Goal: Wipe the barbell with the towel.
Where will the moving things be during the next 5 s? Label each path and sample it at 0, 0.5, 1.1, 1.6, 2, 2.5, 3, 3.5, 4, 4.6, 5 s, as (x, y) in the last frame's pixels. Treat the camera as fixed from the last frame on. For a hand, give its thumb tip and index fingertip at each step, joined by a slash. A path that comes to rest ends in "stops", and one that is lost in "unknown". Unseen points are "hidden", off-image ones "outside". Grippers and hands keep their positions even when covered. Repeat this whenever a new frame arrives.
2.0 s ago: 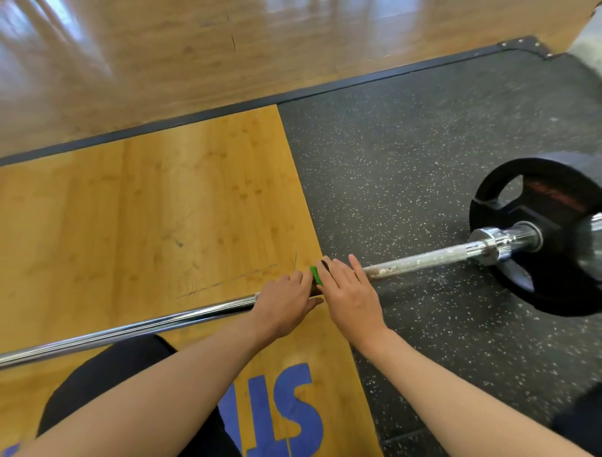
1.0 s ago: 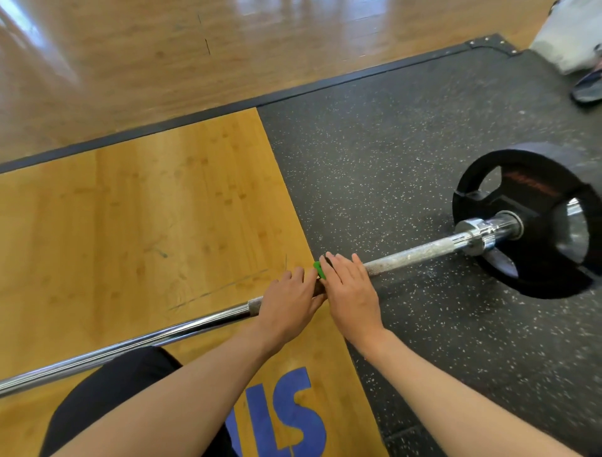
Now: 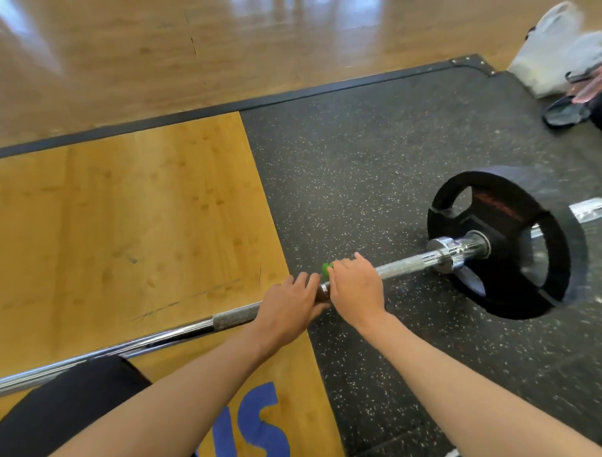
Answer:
green towel with black trim: (326, 269) (334, 268) (335, 263) (342, 262) (360, 258) (341, 267) (372, 258) (362, 273) (337, 279) (331, 269) (352, 262)
left hand: (330, 301)/(314, 281) (336, 287)/(312, 289) (331, 285)/(314, 290) (329, 284)/(311, 288) (319, 281)/(307, 279) (315, 279)/(304, 272) (328, 277)/(310, 286) (323, 273)/(310, 287) (319, 276)/(309, 289) (317, 278)/(308, 291) (316, 280)/(309, 293)
right hand: (334, 265)/(336, 275) (344, 272)/(338, 266) (344, 262)/(341, 273) (351, 263)/(350, 275) (369, 259)/(367, 260) (349, 272)/(349, 257) (384, 263)/(379, 254) (380, 280)/(371, 256) (353, 285)/(342, 263) (334, 271)/(335, 270) (327, 261)/(335, 279)

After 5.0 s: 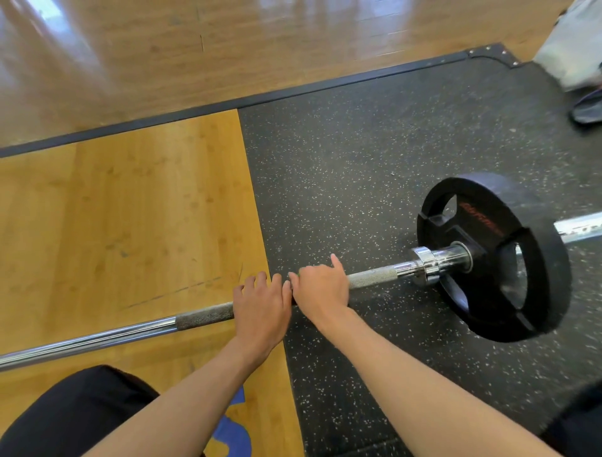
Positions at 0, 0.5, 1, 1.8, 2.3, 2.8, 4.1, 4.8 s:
green towel with black trim: (321, 269) (348, 260) (376, 256) (373, 258) (374, 261) (380, 255) (419, 238) (424, 255)
left hand: (281, 286)/(275, 298) (310, 287)/(302, 284) (309, 287)/(304, 285) (308, 295)/(303, 291) (301, 308)/(304, 291) (364, 285)/(341, 281) (415, 274)/(389, 269) (427, 288)/(388, 231)
right hand: (295, 267)/(305, 285) (353, 263)/(350, 266) (386, 269)/(381, 238) (381, 262)/(380, 266) (389, 277)/(379, 255) (399, 283)/(387, 241) (431, 249)/(419, 236) (437, 270)/(425, 243)

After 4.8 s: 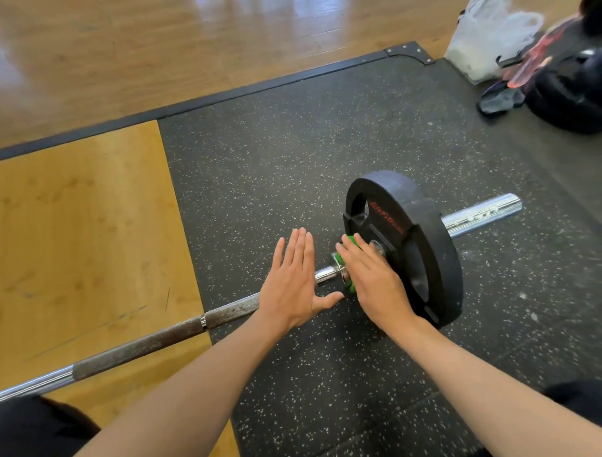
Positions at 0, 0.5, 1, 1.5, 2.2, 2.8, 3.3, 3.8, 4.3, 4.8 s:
green towel with black trim: (341, 257) (344, 251) (343, 260) (326, 252) (330, 255) (333, 256) (342, 262) (340, 261) (325, 247) (331, 250)
left hand: (344, 291)/(306, 237) (345, 291)/(308, 239) (344, 288)/(307, 242) (344, 289)/(306, 244) (346, 291)/(307, 246) (347, 291)/(305, 247) (346, 296)/(309, 239) (345, 294)/(311, 240) (340, 288)/(309, 233) (328, 273)/(300, 229)
right hand: (355, 271)/(341, 245) (337, 267)/(333, 243) (340, 277)/(338, 251) (333, 262)/(333, 249) (329, 258)/(330, 264) (336, 262)/(336, 246) (340, 274)/(340, 246) (337, 270)/(340, 245) (312, 264)/(308, 250) (320, 271)/(310, 258)

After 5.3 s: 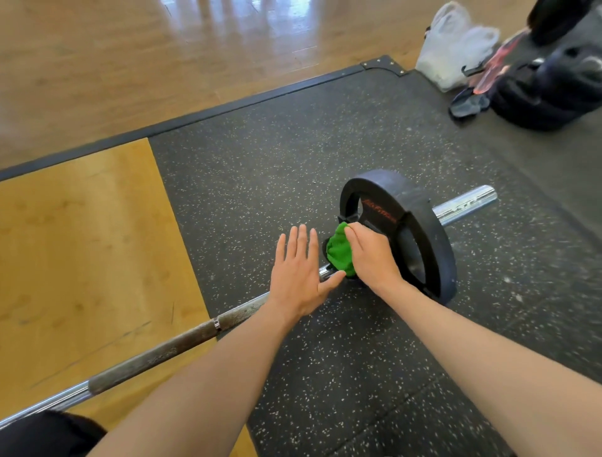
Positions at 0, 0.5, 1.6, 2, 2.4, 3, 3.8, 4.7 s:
green towel with black trim: (340, 250) (459, 161) (421, 206) (414, 215) (412, 215) (409, 215) hidden (414, 221)
left hand: (343, 266)/(311, 230) (439, 195)/(386, 143) (429, 190)/(396, 168) (431, 193)/(398, 170) (423, 196)/(395, 173) (421, 191)/(392, 165) (435, 191)/(390, 175) (430, 195)/(394, 171)
right hand: (349, 229)/(343, 243) (482, 126)/(462, 139) (409, 233)/(394, 215) (425, 221)/(419, 206) (404, 236)/(395, 216) (421, 218)/(410, 216) (415, 203)/(426, 222) (419, 233)/(404, 222)

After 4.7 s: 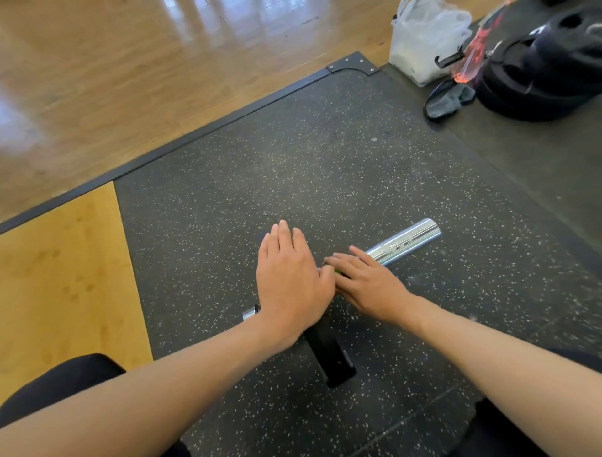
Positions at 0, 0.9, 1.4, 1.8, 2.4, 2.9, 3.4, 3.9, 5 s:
green towel with black trim: (337, 271) hidden hidden (357, 254) (370, 249) (341, 269) (322, 269) (322, 265) (341, 256)
left hand: (319, 263)/(289, 231) (313, 264)/(289, 231) (319, 264)/(291, 224) (321, 267)/(292, 225) (325, 266)/(298, 219) (322, 267)/(294, 223) (323, 268)/(295, 225) stops
right hand: (339, 286)/(328, 272) (320, 274)/(319, 266) (341, 250)/(350, 265) (367, 264)/(359, 254) (380, 260)/(372, 248) (354, 281)/(340, 265) (333, 278)/(328, 264) (327, 264)/(334, 270) (350, 259)/(350, 260)

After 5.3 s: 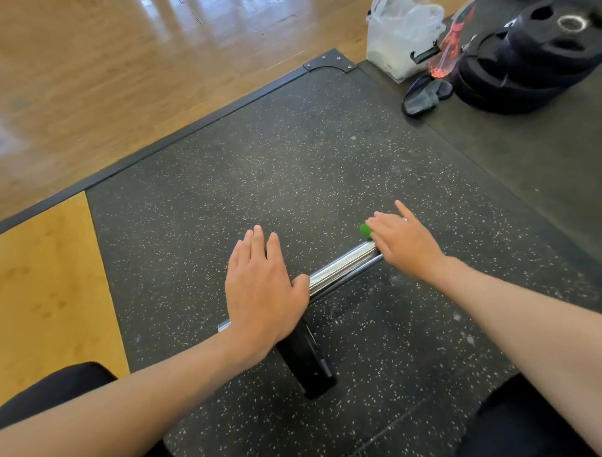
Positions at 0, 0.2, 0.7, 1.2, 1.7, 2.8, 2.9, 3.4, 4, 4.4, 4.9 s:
green towel with black trim: (366, 230) (364, 232) (359, 239) (300, 272) (358, 240) (388, 211) (395, 207) (404, 208) (356, 238) (376, 224) (362, 228)
left hand: (296, 272)/(269, 235) (297, 271)/(268, 236) (299, 272)/(269, 238) (295, 276)/(267, 242) (295, 273)/(269, 239) (298, 273)/(273, 238) (301, 276)/(278, 241) (309, 281)/(290, 251) (311, 277)/(292, 252) (305, 271)/(291, 248) (301, 269)/(287, 249)
right hand: (376, 233)/(372, 231) (349, 237)/(362, 255) (369, 240)/(365, 239) (307, 279)/(309, 271) (367, 245)/(362, 235) (402, 218)/(398, 216) (409, 216)/(402, 218) (414, 217)/(405, 217) (376, 261)/(374, 223) (396, 238)/(387, 209) (380, 236)/(372, 221)

